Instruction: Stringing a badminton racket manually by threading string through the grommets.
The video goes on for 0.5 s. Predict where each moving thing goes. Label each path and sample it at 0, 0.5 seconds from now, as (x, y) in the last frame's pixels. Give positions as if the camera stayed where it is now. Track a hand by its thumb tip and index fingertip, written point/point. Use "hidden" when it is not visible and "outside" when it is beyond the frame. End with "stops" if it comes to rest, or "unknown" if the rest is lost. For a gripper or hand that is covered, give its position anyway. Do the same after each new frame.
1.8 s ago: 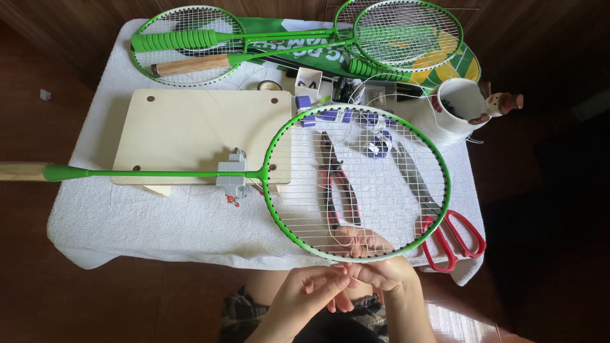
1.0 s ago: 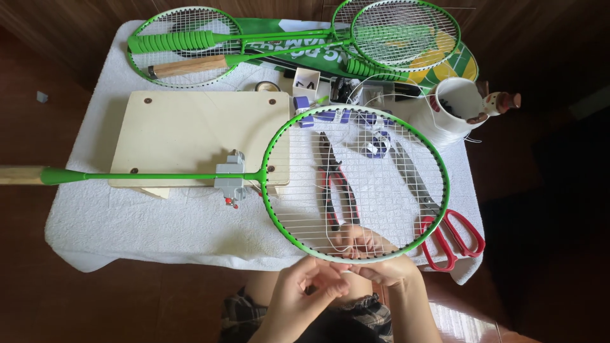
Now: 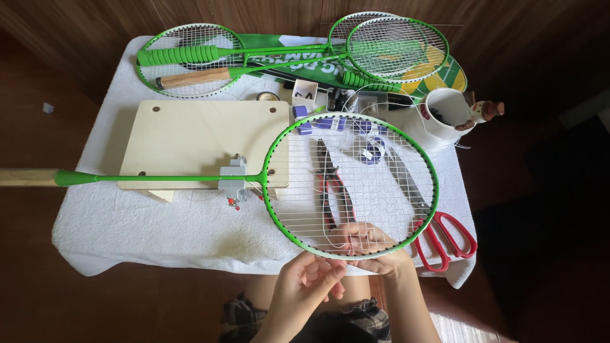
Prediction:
right hand: (357, 247)/(345, 241) (344, 251)/(349, 248)

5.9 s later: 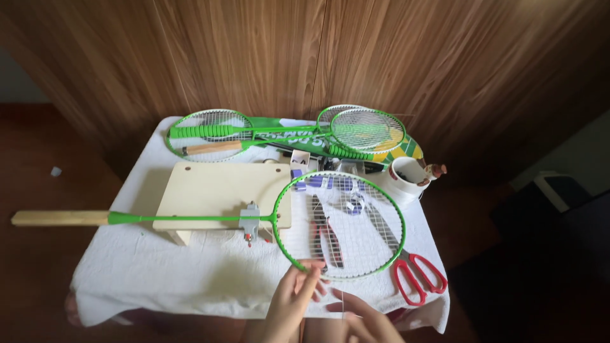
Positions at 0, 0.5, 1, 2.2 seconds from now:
red and black pliers: (323, 229) (323, 229) (323, 229) (338, 241)
left hand: (317, 276)/(323, 268) (313, 272)/(321, 273) (312, 278)/(319, 279) (320, 217)/(316, 199)

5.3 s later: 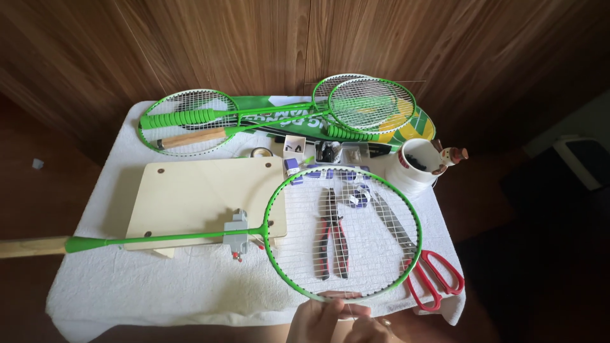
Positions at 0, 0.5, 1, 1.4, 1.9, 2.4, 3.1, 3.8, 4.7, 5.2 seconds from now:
white racket string: (367, 320) (378, 326) (352, 314) (360, 311) (356, 311) (363, 317) (347, 323) (340, 327) (340, 323) (343, 323)
left hand: (339, 297)/(354, 298) (334, 300)/(354, 301) (348, 306)/(351, 311) (351, 308)/(351, 314) (351, 310)/(350, 314) (345, 310)/(350, 318) (345, 338)/outside (318, 312)/(327, 332) (316, 314)/(328, 329) (318, 307)/(328, 328)

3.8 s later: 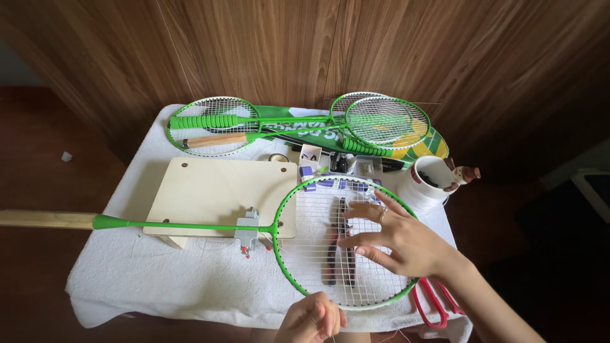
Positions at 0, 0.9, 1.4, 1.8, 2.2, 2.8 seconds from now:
white racket string: (337, 322) (338, 319) (341, 319) (344, 322) (334, 332) (376, 338)
left hand: (317, 304)/(325, 326) (314, 307)/(325, 324) (317, 300)/(326, 323) (322, 318)/(332, 338) (316, 328)/(326, 341) (363, 342)/outside
right hand: (359, 254)/(343, 248) (374, 271)/(356, 259) (368, 288)/(355, 277) (416, 214)/(419, 190) (415, 215)/(412, 197) (421, 218)/(426, 195)

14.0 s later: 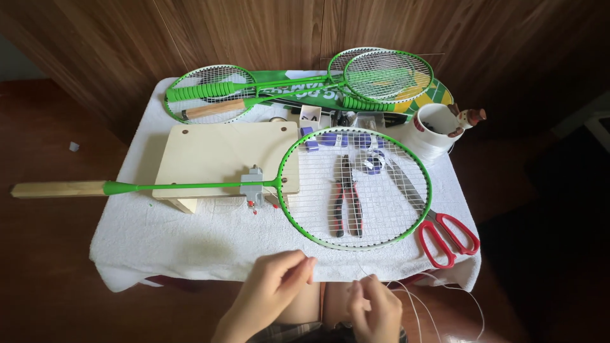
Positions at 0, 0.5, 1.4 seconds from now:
left hand: (313, 264)/(305, 275) (315, 270)/(308, 287) (333, 268)/(342, 259)
right hand: (358, 314)/(361, 321) (352, 276)/(356, 280) (352, 274)/(357, 282)

